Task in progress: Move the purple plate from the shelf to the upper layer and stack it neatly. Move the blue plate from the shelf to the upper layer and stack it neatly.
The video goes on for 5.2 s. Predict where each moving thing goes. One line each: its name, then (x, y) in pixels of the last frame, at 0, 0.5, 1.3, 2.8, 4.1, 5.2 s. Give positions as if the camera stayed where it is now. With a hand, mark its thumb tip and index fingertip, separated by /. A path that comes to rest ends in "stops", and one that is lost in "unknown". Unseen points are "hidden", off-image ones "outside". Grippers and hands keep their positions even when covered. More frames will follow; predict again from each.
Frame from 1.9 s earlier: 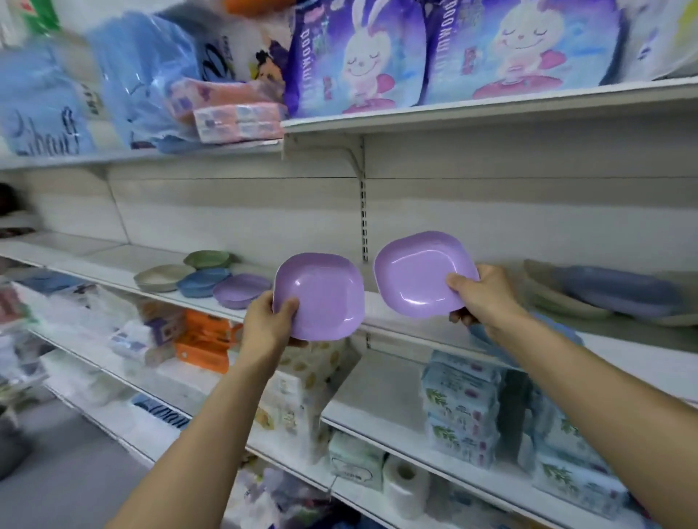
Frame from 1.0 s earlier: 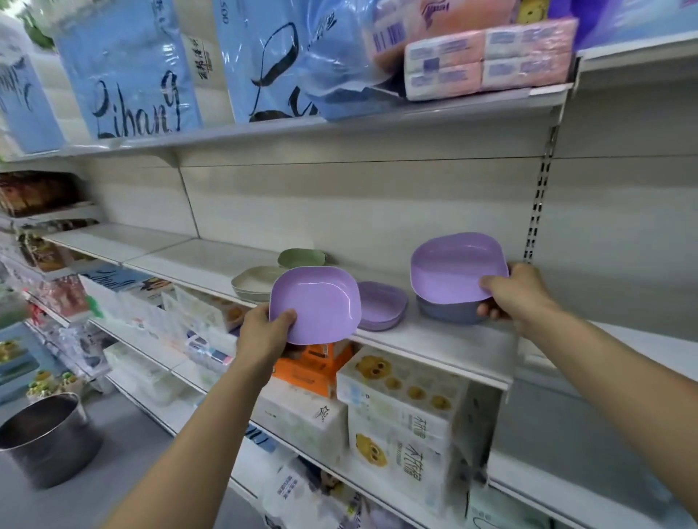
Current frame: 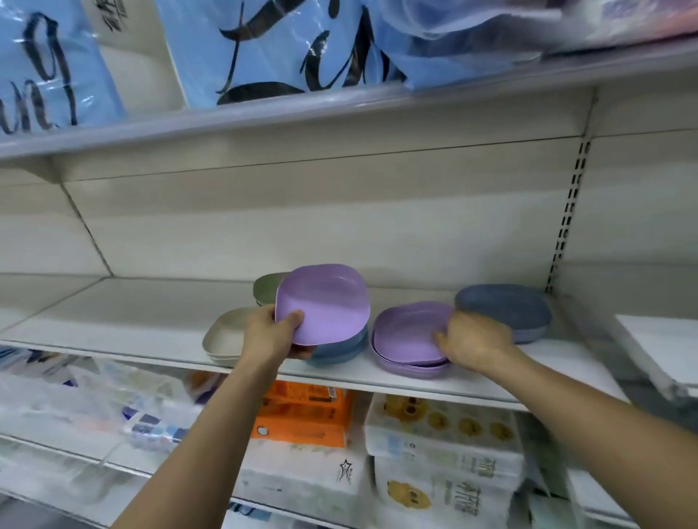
purple plate: (323, 304) (376, 305) (419, 334) stops
purple plate: (413, 332) (426, 339) hidden hidden hidden hidden
grey-blue plate: outside outside outside outside outside (489, 308)
grey-blue plate: hidden hidden hidden outside outside (683, 296)
left hand: (299, 311)/(297, 309) (349, 305)/(345, 306) (421, 316)/(405, 283) outside outside (462, 318)/(453, 293)
right hand: (440, 326)/(451, 333) (449, 302)/(466, 289) (519, 317)/(529, 299) outside outside outside

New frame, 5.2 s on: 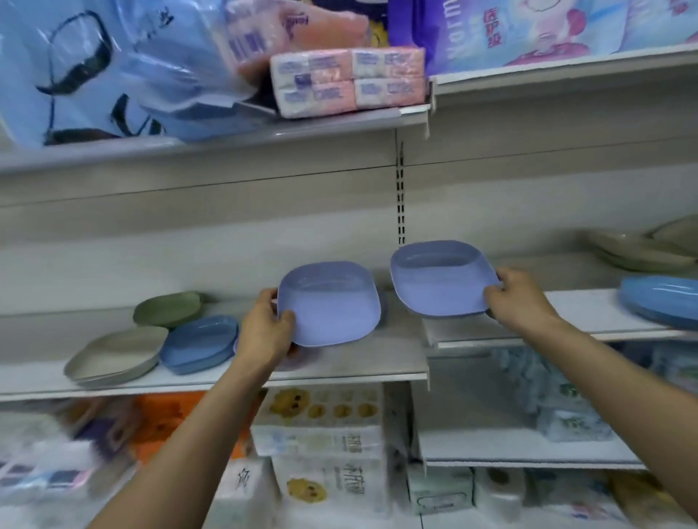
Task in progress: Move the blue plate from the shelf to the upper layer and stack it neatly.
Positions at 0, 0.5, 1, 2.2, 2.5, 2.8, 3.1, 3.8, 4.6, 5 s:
grey-blue plate: (328, 303) (265, 277) (277, 272) (348, 301) stops
grey-blue plate: (444, 278) (364, 285) (351, 300) hidden hidden hidden hidden hidden hidden hidden
light blue plate: (663, 299) (663, 299) (663, 299) (663, 299) (663, 299) (663, 299) (663, 299) outside outside outside
left hand: (286, 311)/(284, 293) (228, 293)/(230, 276) (242, 287)/(244, 275) (346, 274)/(332, 254) (396, 276)/(386, 247) (522, 281)/(504, 248) (662, 274)/(630, 242) (642, 289)/(634, 289) outside outside
right hand: (493, 291)/(485, 294) (395, 286)/(403, 278) (375, 288)/(380, 284) (415, 258)/(422, 241) (463, 283)/(474, 264) (613, 295)/(620, 279) outside outside outside outside

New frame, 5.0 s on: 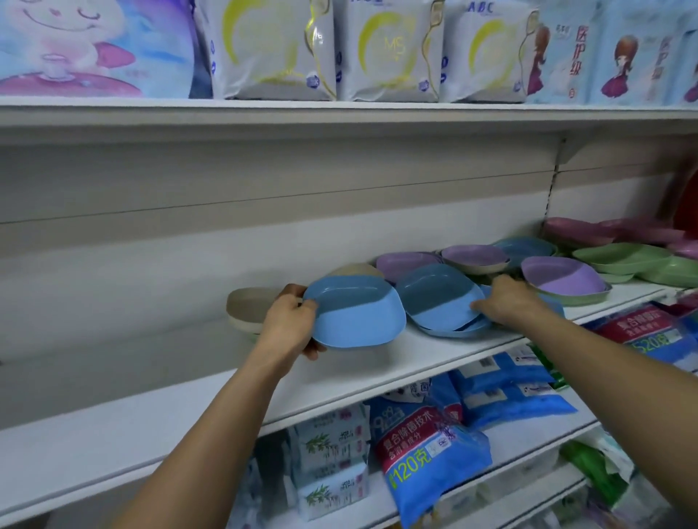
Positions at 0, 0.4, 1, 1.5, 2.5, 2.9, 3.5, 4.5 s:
light blue plate: (353, 311) (339, 339) (264, 372) (252, 360) outside hidden hidden outside
light blue plate: (440, 297) (430, 295) (362, 337) (363, 337) (104, 421) outside outside outside
left hand: (307, 299)/(316, 295) (290, 340)/(295, 329) (200, 387)/(206, 371) (186, 368)/(196, 354) outside unknown
right hand: (474, 304)/(492, 305) (480, 305)/(479, 305) (394, 323)/(409, 319) (375, 310)/(371, 307) (161, 390)/(156, 384) outside outside outside

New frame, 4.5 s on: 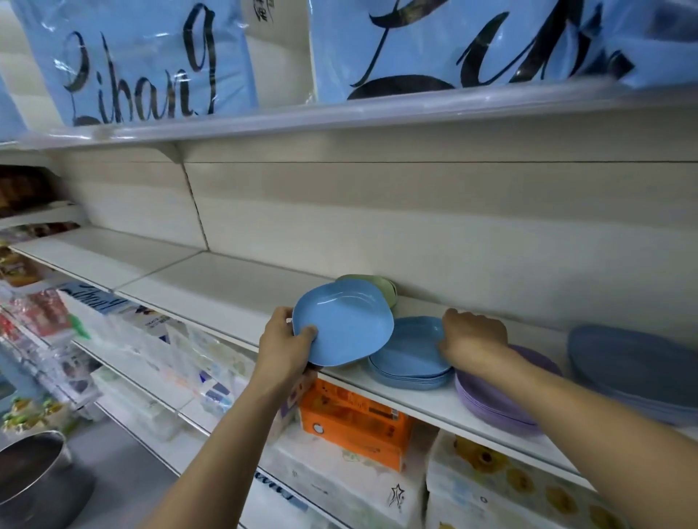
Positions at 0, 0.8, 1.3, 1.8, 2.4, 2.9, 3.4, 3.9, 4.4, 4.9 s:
light blue plate: (342, 322) (408, 342) (423, 350) stops
light blue plate: (411, 347) (414, 370) hidden hidden hidden hidden hidden hidden hidden hidden
left hand: (310, 323)/(304, 312) (385, 325)/(367, 314) (488, 334)/(472, 271) outside unknown
right hand: (448, 335)/(451, 322) (482, 288)/(488, 268) (606, 350)/(630, 304) unknown

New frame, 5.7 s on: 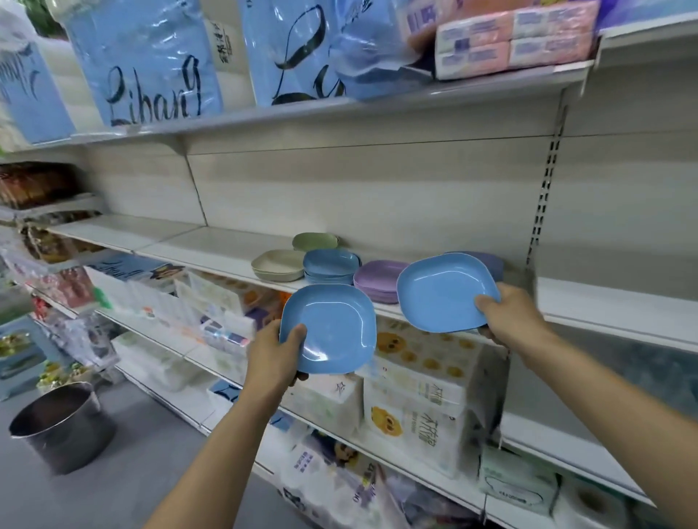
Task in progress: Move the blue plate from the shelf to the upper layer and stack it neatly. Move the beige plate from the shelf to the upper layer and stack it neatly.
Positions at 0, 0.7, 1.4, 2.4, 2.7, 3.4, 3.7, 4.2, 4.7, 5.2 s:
light blue plate: (328, 328) (272, 259) (272, 248) (333, 265) stops
light blue plate: (447, 292) (354, 250) (332, 263) hidden hidden hidden hidden hidden hidden hidden
left hand: (298, 328)/(302, 333) (249, 255)/(252, 261) (245, 243)/(249, 246) (314, 239)/(311, 234) (341, 244)/(342, 223) outside outside outside outside outside
right hand: (485, 296)/(474, 299) (371, 255)/(373, 256) (342, 240)/(360, 241) (369, 226)/(381, 211) (392, 252)/(409, 238) outside outside outside outside outside

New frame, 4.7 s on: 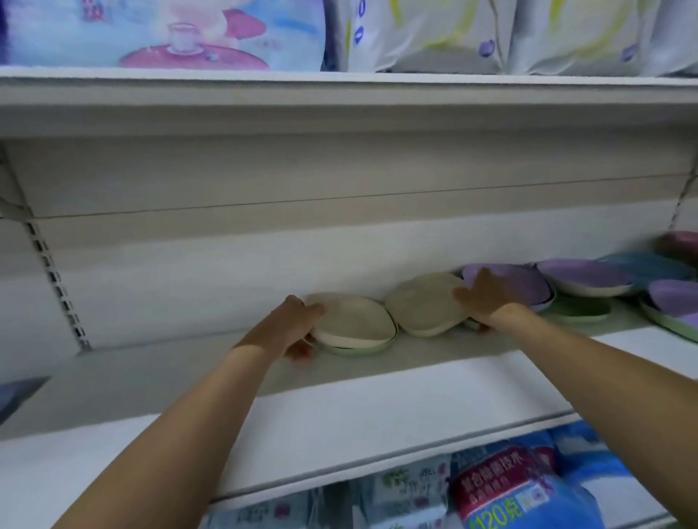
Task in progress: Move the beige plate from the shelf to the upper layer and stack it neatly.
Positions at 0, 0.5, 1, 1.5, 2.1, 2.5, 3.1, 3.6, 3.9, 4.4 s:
beige plate: (349, 321) (318, 304) (110, 419) outside outside hidden hidden outside outside outside
beige plate: (429, 303) (433, 281) (283, 412) outside outside hidden hidden hidden hidden hidden
left hand: (322, 307)/(313, 320) (271, 310)/(280, 300) (46, 464)/(53, 426) outside unknown
right hand: (456, 288)/(471, 290) (468, 295)/(459, 293) (360, 404)/(357, 391) outside outside outside outside outside outside outside

